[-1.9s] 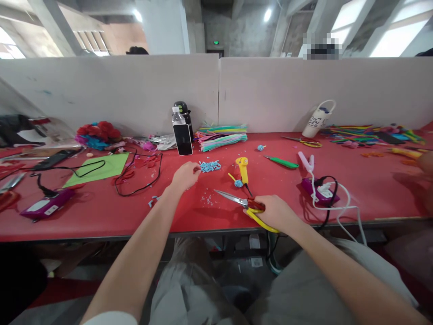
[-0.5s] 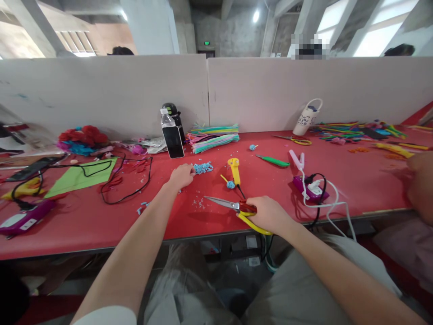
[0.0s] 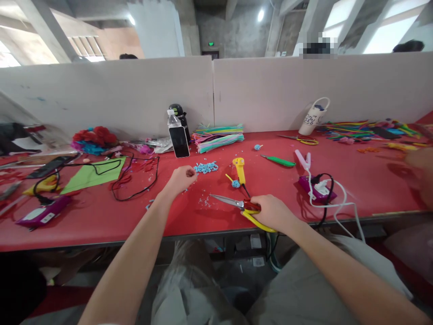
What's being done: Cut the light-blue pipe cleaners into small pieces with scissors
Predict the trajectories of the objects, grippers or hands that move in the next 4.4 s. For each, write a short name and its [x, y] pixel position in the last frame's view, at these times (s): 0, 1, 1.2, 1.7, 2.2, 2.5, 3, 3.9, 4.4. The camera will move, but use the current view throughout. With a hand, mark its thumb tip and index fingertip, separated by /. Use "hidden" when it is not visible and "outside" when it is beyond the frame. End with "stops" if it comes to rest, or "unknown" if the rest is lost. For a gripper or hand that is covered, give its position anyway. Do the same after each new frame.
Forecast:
small light-blue pipe cleaner piece: [195, 172] [201, 194] stops
left hand: [196, 176]/[195, 177] [199, 194]/[201, 202] [202, 195]/[202, 205] [201, 197]/[202, 207] stops

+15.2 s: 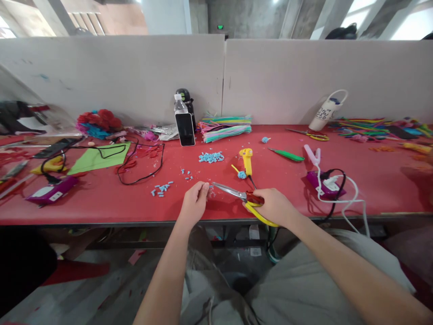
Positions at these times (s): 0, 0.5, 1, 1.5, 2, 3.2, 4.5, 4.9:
left hand: [208, 186]/[209, 196] [208, 186]/[210, 194] [208, 186]/[210, 193] [208, 186]/[210, 193] [208, 187]/[210, 192] [208, 187]/[209, 194] [200, 162]/[202, 159] [207, 160]/[207, 159]

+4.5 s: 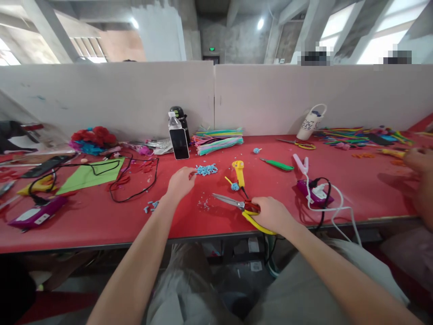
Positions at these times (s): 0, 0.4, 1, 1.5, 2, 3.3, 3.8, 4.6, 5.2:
left hand: [194, 176]/[197, 173] [202, 173]/[202, 173] [200, 169]/[201, 168] [201, 170]/[204, 169] [205, 171]/[206, 172] [203, 170]/[205, 167] [203, 168]/[204, 169] [204, 171]/[207, 172] [200, 172]/[199, 173]

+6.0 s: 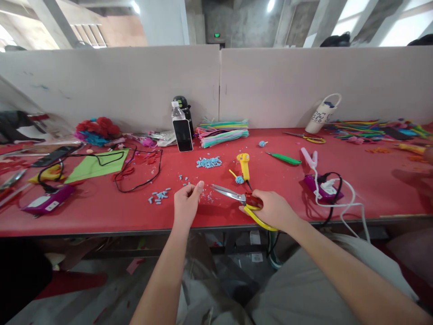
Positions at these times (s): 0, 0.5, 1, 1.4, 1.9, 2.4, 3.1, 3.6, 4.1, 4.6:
small light-blue pipe cleaner piece: [202, 183] [203, 186] [206, 189] stops
left hand: [201, 184]/[199, 199] [202, 187]/[204, 193] [205, 190]/[205, 192] [206, 191]/[208, 193] stops

